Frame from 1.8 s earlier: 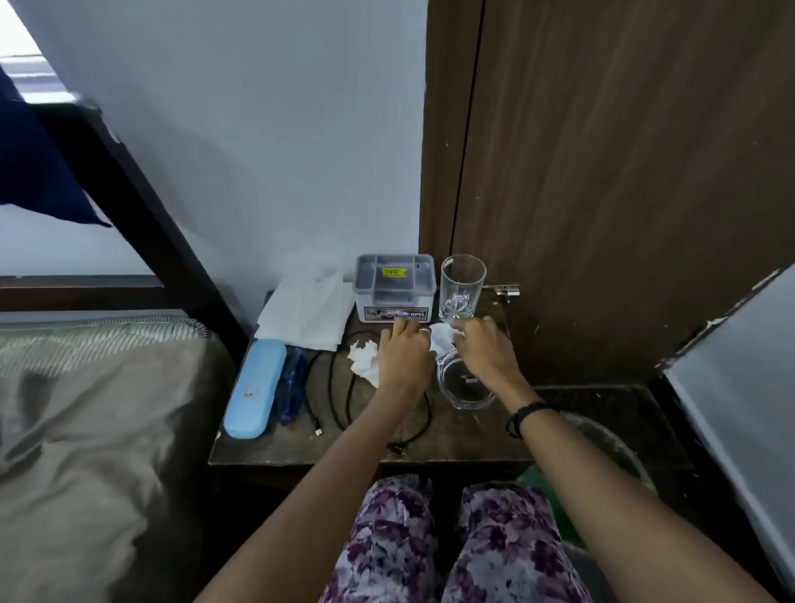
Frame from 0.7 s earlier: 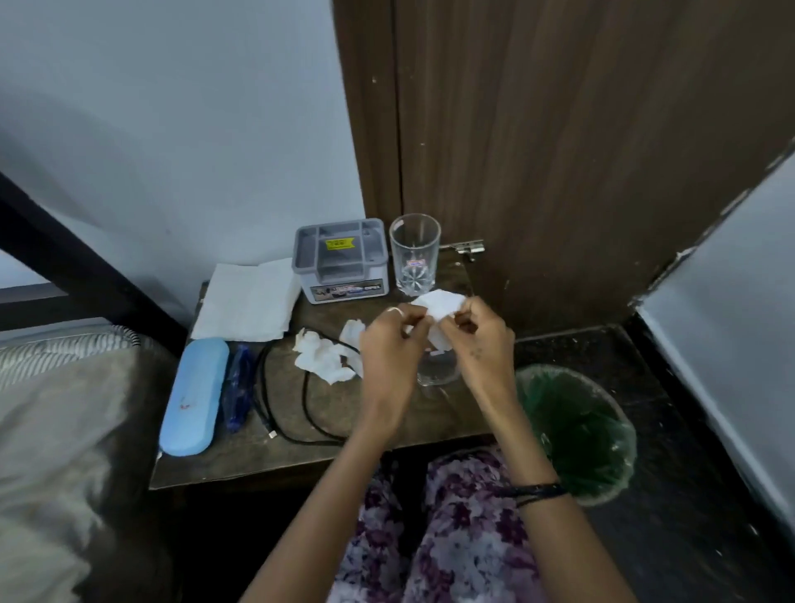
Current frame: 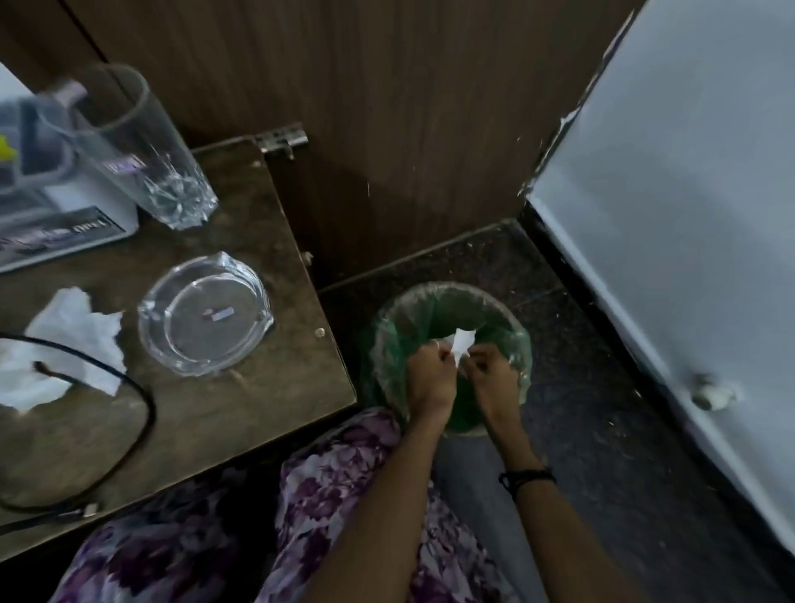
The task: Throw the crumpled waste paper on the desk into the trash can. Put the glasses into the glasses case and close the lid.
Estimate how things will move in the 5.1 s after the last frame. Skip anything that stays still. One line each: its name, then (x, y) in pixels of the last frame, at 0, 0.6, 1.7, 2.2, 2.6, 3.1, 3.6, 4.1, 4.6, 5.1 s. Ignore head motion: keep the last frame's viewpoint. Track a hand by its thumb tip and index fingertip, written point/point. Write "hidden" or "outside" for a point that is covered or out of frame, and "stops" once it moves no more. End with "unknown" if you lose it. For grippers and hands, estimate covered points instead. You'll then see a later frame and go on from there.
crumpled white paper: (461, 343) hidden hidden (360, 416) hidden hidden hidden hidden hidden hidden
crumpled white paper: (25, 379) (25, 379) outside (343, 293) (451, 353) hidden hidden hidden hidden hidden
crumpled white paper: (81, 336) (81, 336) (65, 278) (370, 246) (476, 340) hidden hidden hidden hidden hidden
left hand: (446, 352)/(455, 356) (417, 342)/(433, 314) outside (322, 312)/(311, 275) (441, 363)/(444, 346) (441, 358)/(443, 327) (97, 411)/(71, 360) outside outside outside
right hand: (465, 354)/(468, 353) (442, 332)/(425, 319) (84, 277)/(88, 258) (375, 277)/(368, 263) (488, 356)/(476, 361) (473, 354)/(466, 342) (122, 384)/(88, 361) outside outside outside

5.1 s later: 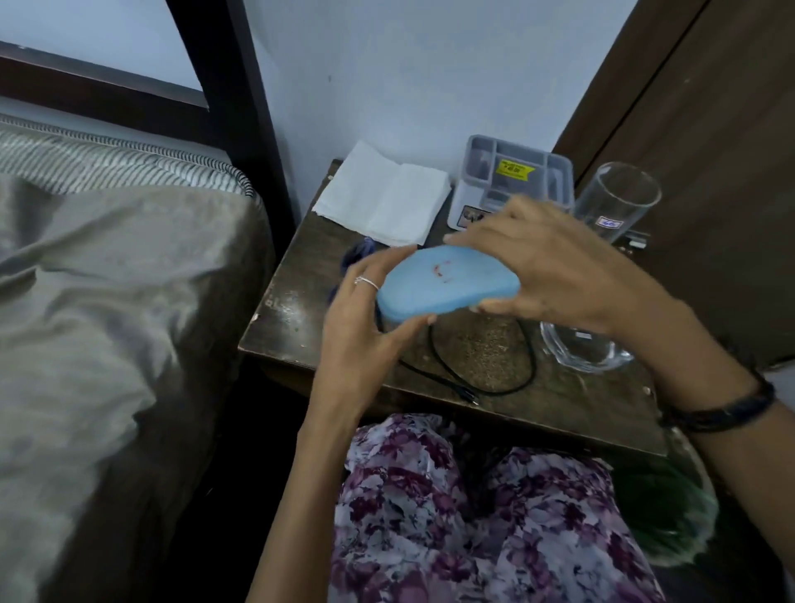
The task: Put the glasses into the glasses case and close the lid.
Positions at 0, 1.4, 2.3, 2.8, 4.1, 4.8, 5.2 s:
light blue glasses case: (450, 280) (477, 339) (462, 336) (470, 332) (477, 325) (478, 335) (475, 332)
blue-framed sunglasses: (353, 261) (353, 261) (346, 296) (367, 235) (481, 346) (480, 347) hidden
left hand: (438, 310)/(414, 247) (455, 377)/(392, 276) (456, 375)/(415, 297) (453, 377)/(412, 284) (453, 373)/(414, 281) (459, 373)/(382, 276) (467, 355)/(376, 272)
right hand: (471, 305)/(448, 237) (493, 317)/(475, 275) (361, 263)/(345, 268) (389, 225)/(374, 217) (504, 336)/(492, 327) (518, 312)/(498, 289) (498, 373)/(498, 311)

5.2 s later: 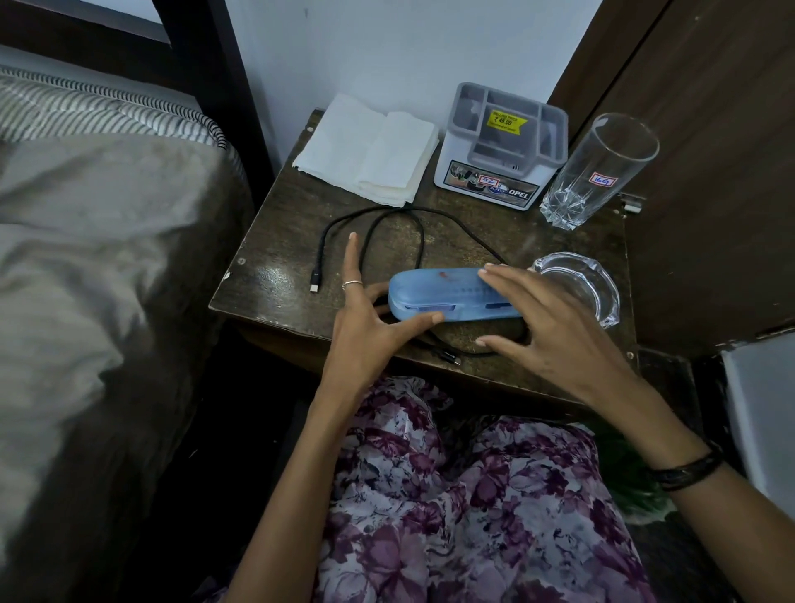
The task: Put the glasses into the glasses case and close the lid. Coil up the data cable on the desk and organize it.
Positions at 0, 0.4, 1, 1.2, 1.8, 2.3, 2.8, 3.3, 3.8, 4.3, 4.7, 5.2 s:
light blue glasses case: (457, 295) (453, 294) (436, 259) (377, 244) (284, 221) (280, 212) (281, 220) stops
black data cable: (400, 255) (400, 255) (400, 255) (400, 255) (400, 255) (400, 255) (421, 280) (405, 214) (391, 221) (421, 231) (418, 227) (399, 211)
left hand: (446, 316)/(353, 228) (411, 317)/(414, 258) (392, 292)/(387, 248) (340, 280)/(349, 240) (296, 263)/(273, 220) (307, 248)/(296, 223) (338, 263)/(341, 216) (413, 186)/(436, 197) (393, 166)/(396, 141) (412, 190)/(423, 203) (426, 198)/(436, 225) (402, 174)/(408, 143)
right hand: (479, 336)/(482, 272) (496, 318)/(495, 263) (469, 277)/(486, 214) (431, 226)/(431, 208) (292, 191)/(323, 180) (387, 206)/(382, 196) (423, 234)/(418, 224) (416, 204)/(411, 167) (402, 229)/(391, 223) (459, 205)/(458, 226) (461, 191)/(453, 189) (382, 281)/(397, 273)

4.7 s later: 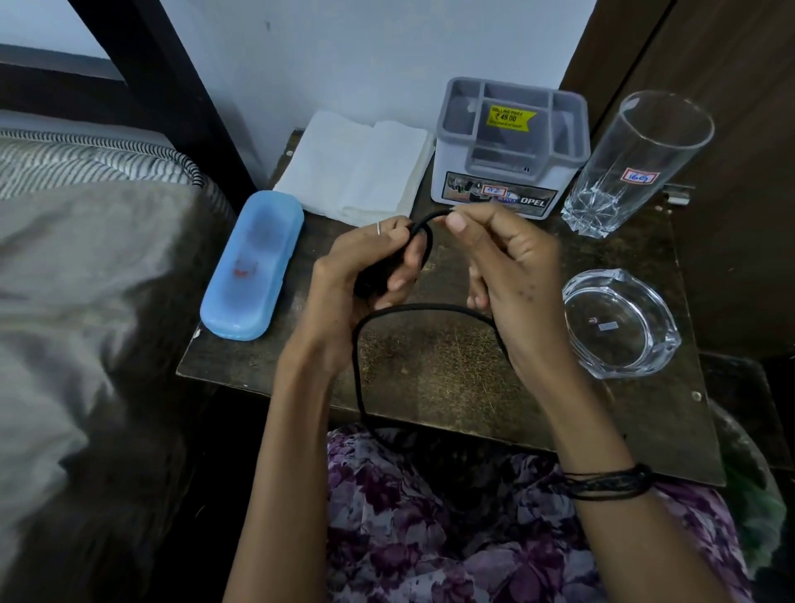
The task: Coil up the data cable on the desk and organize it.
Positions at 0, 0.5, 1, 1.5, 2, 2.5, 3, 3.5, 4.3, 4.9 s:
black data cable: (407, 261) (383, 239) (376, 262) (432, 260) (413, 232) (380, 223) (407, 235) (399, 233) (373, 245) (447, 286)
left hand: (407, 232)/(421, 266) (376, 204)/(385, 163) (383, 204)/(393, 219) (442, 227)/(456, 279) (423, 213)/(460, 180) (399, 229)/(380, 165) (388, 212)/(395, 262) (383, 201)/(408, 173) (341, 221)/(360, 197) (467, 231)/(506, 297)
right hand: (453, 217)/(442, 215) (368, 331)/(387, 319) (409, 267)/(405, 256) (463, 234)/(447, 199) (392, 320)/(390, 292) (430, 257)/(431, 284) (588, 199)/(531, 230) (421, 327)/(450, 359) (504, 270)/(507, 319) (556, 213)/(530, 237)

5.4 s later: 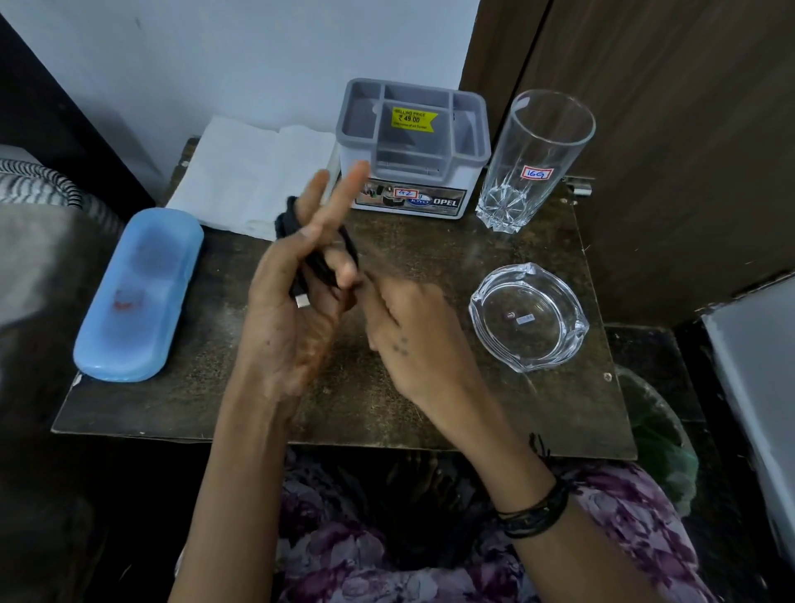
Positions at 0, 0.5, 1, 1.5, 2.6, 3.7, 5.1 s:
black data cable: (317, 251) (350, 270) (346, 278) (273, 258) (333, 292) (375, 311) (370, 282)
left hand: (330, 230)/(347, 173) (378, 239)/(402, 264) (348, 243)/(412, 237) (283, 225)/(281, 186) (367, 251)/(388, 288) (404, 304)/(400, 338) (356, 259)/(367, 223)
right hand: (353, 273)/(359, 313) (360, 288)/(377, 282) (388, 253)/(369, 248) (333, 306)/(335, 306) (385, 263)/(389, 242) (366, 255)/(384, 243) (396, 230)/(412, 223)

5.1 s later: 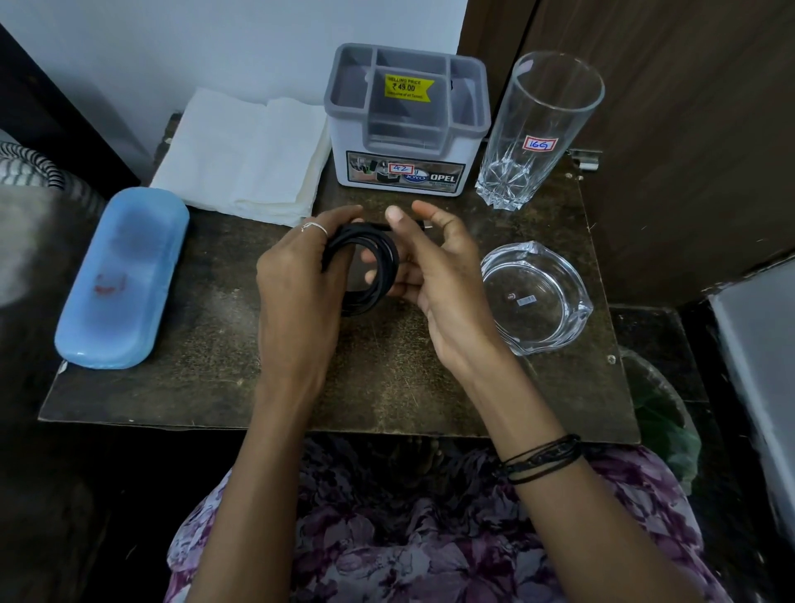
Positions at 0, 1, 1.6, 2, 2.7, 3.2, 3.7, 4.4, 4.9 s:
black data cable: (363, 264) (362, 251) (364, 253) (345, 256) (363, 261) (384, 257) (377, 261) (384, 260) (358, 246)
left hand: (347, 239)/(358, 201) (316, 234)/(319, 236) (320, 241)/(315, 228) (322, 239)/(319, 231) (358, 240)/(376, 256) (371, 265)/(390, 259) (388, 250)/(388, 242) (399, 246)/(405, 213) (348, 234)/(353, 202)
right hand: (389, 207)/(407, 200) (364, 240)/(390, 204) (373, 254)/(403, 218) (347, 256)/(386, 217) (359, 249)/(356, 233) (407, 198)/(436, 223) (463, 184)/(455, 204) (423, 193)/(405, 218) (361, 247)/(354, 236)

